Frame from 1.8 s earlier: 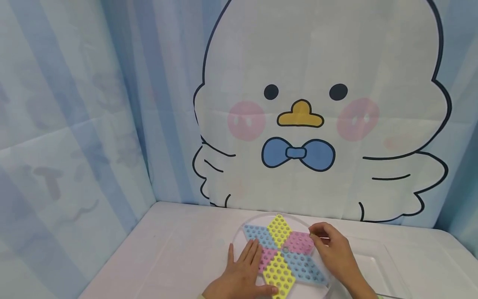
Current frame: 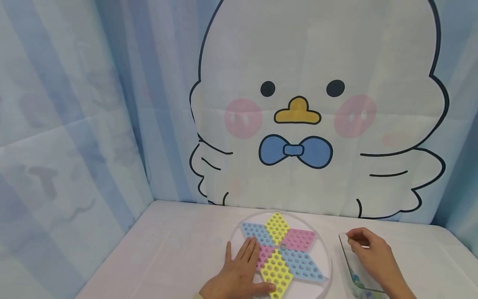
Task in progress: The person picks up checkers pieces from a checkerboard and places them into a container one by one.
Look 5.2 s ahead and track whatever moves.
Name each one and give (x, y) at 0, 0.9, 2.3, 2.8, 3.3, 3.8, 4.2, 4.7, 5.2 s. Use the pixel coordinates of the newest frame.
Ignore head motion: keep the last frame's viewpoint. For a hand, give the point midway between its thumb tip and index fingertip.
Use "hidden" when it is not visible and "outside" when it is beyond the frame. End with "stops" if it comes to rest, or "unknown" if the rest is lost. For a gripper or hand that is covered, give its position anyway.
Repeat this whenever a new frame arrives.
yellow-green glass marble: (349, 241) (354, 251) (351, 270) stops
right hand: (348, 234) (352, 248) (350, 232) (333, 232) (315, 232) (297, 235) (290, 239) (284, 242) (282, 244)

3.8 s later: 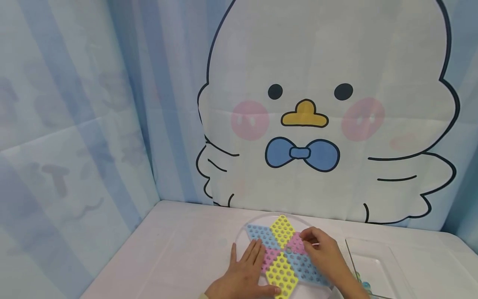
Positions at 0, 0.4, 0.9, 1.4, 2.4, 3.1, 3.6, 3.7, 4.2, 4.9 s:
dark green glass marble: (288, 250) (288, 250) (288, 250) (287, 249) (298, 242) (317, 239) (335, 240) (338, 240) (352, 243) (365, 251)
right hand: (303, 238) (296, 242) (289, 245) (288, 247) (297, 239) (318, 236) (334, 236) (338, 237) (351, 239) (365, 246)

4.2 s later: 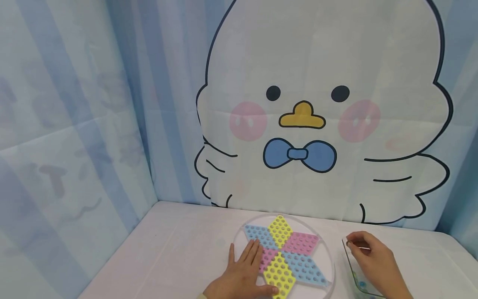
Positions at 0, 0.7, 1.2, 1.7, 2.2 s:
dark green glass marble: (348, 243) (361, 250) (361, 257) (359, 261) (355, 271)
right hand: (348, 239) (361, 246) (360, 254) (357, 258) (358, 254)

